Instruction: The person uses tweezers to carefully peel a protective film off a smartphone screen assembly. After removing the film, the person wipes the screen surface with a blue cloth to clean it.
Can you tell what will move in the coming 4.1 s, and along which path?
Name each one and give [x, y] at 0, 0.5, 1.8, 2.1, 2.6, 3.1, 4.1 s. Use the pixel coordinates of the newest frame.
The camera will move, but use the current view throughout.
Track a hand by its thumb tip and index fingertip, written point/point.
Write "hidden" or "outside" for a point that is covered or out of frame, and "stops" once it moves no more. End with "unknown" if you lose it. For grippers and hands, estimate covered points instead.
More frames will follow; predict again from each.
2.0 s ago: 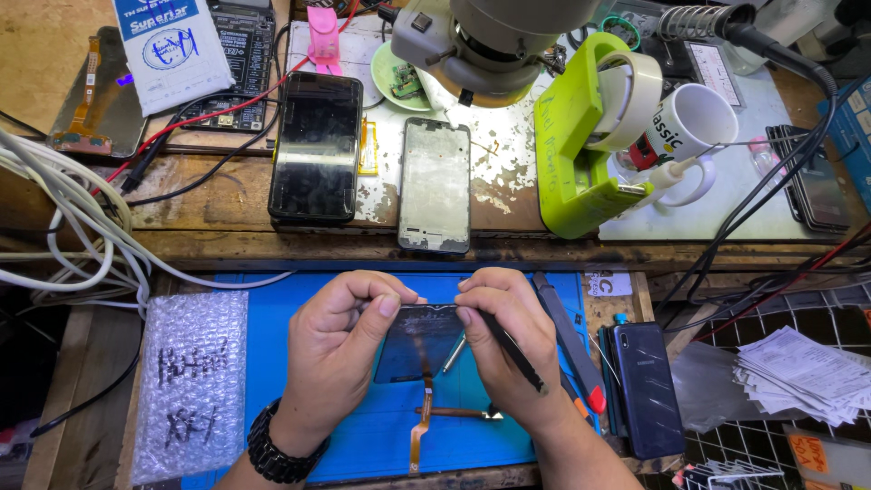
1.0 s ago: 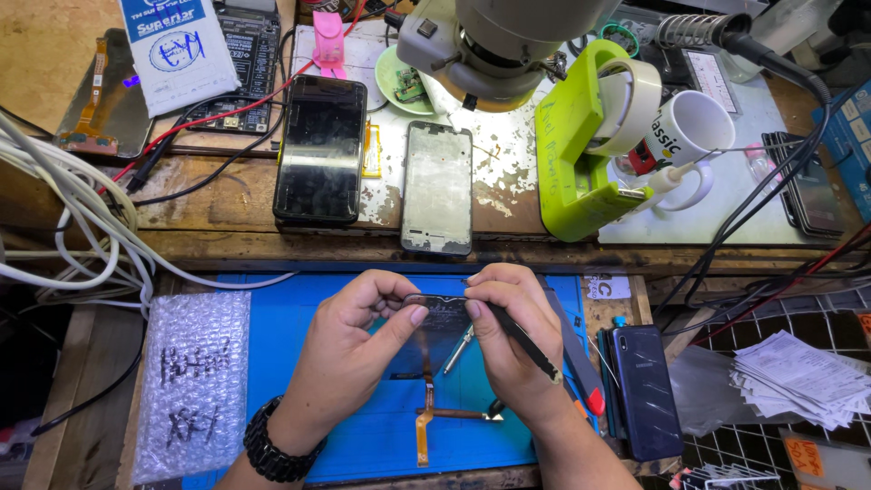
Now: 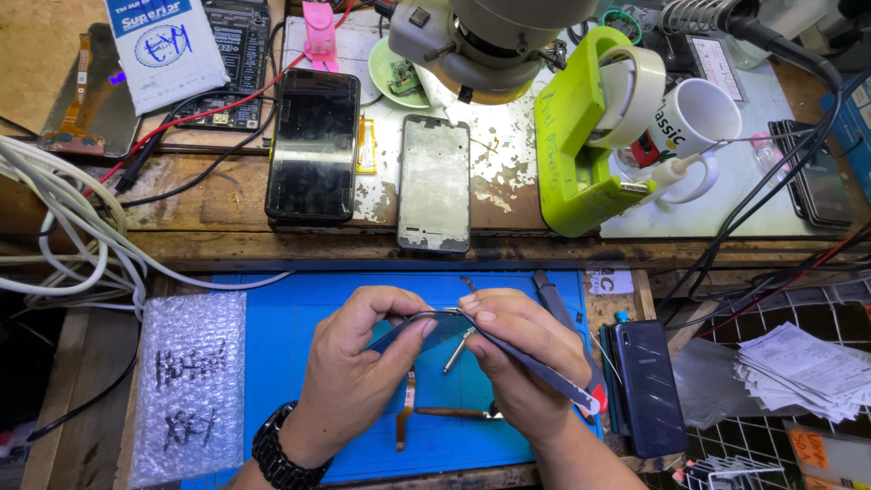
black smartphone screen assembly with flex cable: [426, 331] [426, 332] [440, 336] [439, 335] [440, 347] [446, 352] [451, 344]
metal tweezers: [529, 361] [525, 368] [527, 365] [530, 370] [519, 375] [522, 369] [531, 376]
left hand: [428, 326]/[418, 309] [432, 328]/[421, 311] [435, 329]/[424, 315] [433, 328]/[422, 314] [435, 330]/[427, 317] [448, 339]/[440, 327] [443, 336]/[432, 324]

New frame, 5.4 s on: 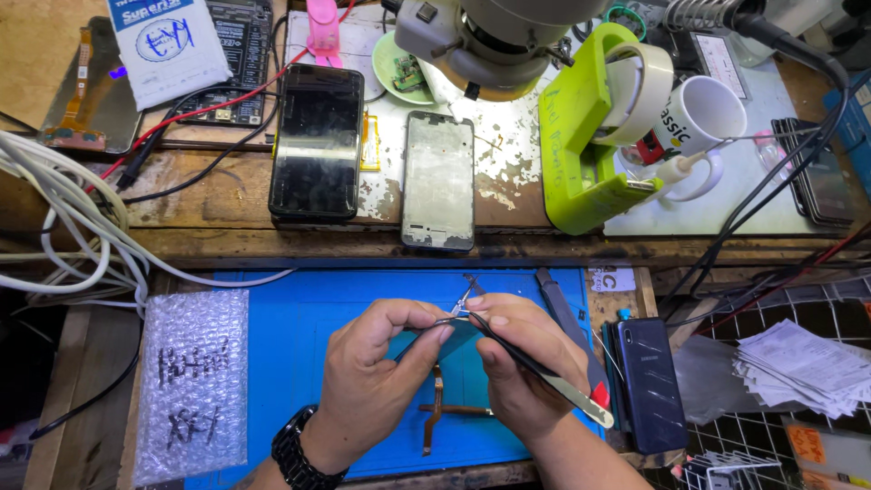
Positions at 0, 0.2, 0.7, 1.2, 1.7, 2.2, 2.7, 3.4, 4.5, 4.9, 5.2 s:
black smartphone screen assembly with flex cable: [453, 339] [456, 339] [454, 347] [454, 346] [451, 347] [453, 346] [457, 344] [452, 358] [451, 349] stops

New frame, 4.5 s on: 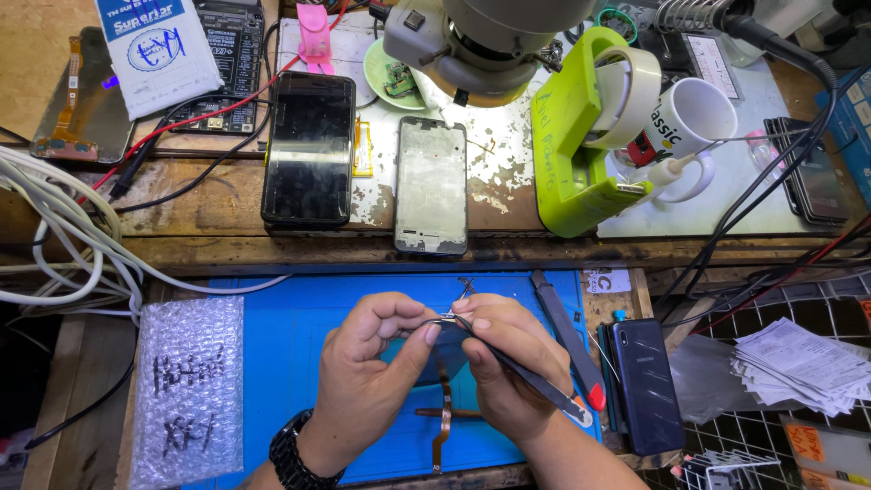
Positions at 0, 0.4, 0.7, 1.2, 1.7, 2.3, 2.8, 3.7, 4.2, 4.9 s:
black smartphone screen assembly with flex cable: [444, 351] [445, 352] [446, 350] [442, 353] [439, 358] [445, 367] [444, 373] [455, 366] [459, 354] [458, 352]
metal tweezers: [520, 367] [524, 367] [520, 367] [525, 376] [510, 362] [491, 393] [492, 396] [526, 378] [536, 365] [538, 364]
left hand: [434, 332]/[425, 312] [439, 335]/[433, 308] [439, 333]/[440, 316] [427, 331]/[426, 330] [408, 314]/[410, 314] [401, 315]/[404, 318] [393, 310]/[397, 317] [354, 282]/[365, 309] [397, 300]/[404, 303] [431, 326]/[430, 311]
right hand: [464, 345]/[480, 322] [466, 348]/[481, 321] [464, 349]/[478, 321] [470, 349]/[483, 323] [455, 316]/[455, 299] [452, 339]/[444, 319] [451, 344]/[444, 326] [472, 321]/[475, 308] [482, 304]/[490, 292] [483, 301]/[494, 292]

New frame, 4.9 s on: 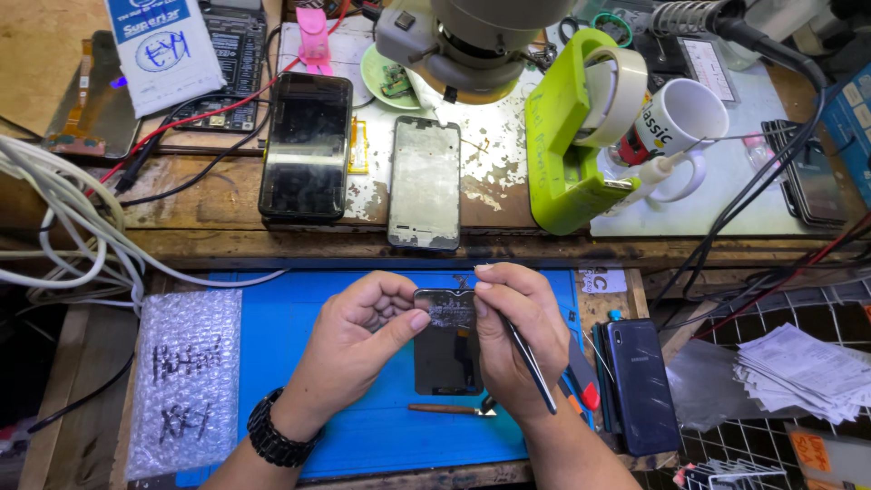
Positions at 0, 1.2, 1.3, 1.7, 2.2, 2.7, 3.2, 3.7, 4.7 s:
black smartphone screen assembly with flex cable: [448, 342] [441, 320] [443, 320] [442, 322] stops
metal tweezers: [525, 354] [533, 335] [532, 338] [527, 340] [520, 338] stops
right hand: [472, 292]/[483, 283] [480, 323]/[496, 292] [476, 327]/[491, 295] [468, 325]/[479, 297] [460, 323]/[470, 297] stops

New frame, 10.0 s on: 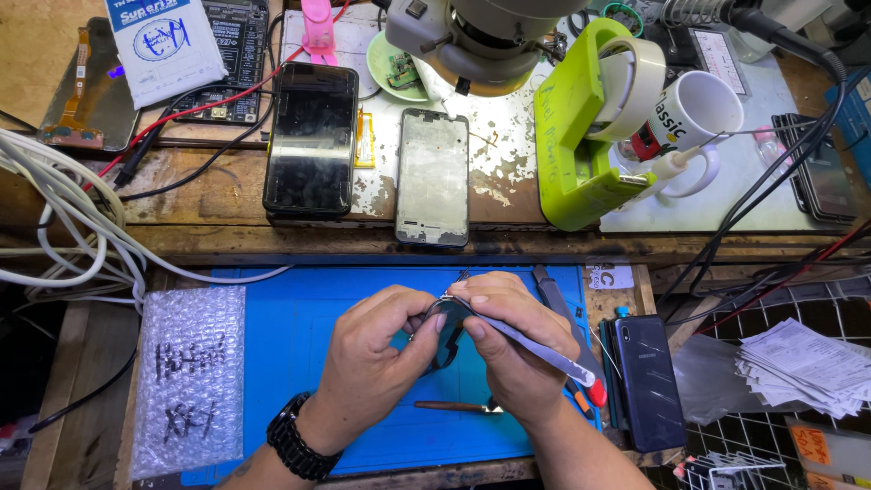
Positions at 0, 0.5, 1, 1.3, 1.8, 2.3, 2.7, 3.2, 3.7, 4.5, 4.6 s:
black smartphone screen assembly with flex cable: [449, 329] [450, 327] [449, 327] [450, 332] [447, 338] [445, 327] [424, 323] [463, 331] [492, 331] [523, 319] [528, 315]
metal tweezers: [525, 340] [535, 340] [530, 340] [527, 345] [517, 351] [565, 319] [520, 300] [522, 291] [496, 285] [455, 275] [462, 273]
left hand: [442, 320]/[439, 310] [441, 318]/[436, 309] [440, 319]/[436, 311] [442, 320]/[437, 312] [446, 329]/[444, 316] [426, 307]/[424, 304] [397, 281]/[404, 273] [445, 334]/[453, 293] [464, 349]/[462, 305] [470, 354]/[470, 326] [478, 361]/[476, 327]
right hand: [465, 324]/[472, 299] [475, 322]/[482, 296] [470, 318]/[479, 295] [464, 320]/[472, 299] [454, 330]/[464, 306] [522, 282]/[522, 260] [473, 281]/[466, 256] [472, 272]/[465, 249] [449, 286]/[419, 284] [523, 248]/[470, 258] [526, 246]/[476, 252]

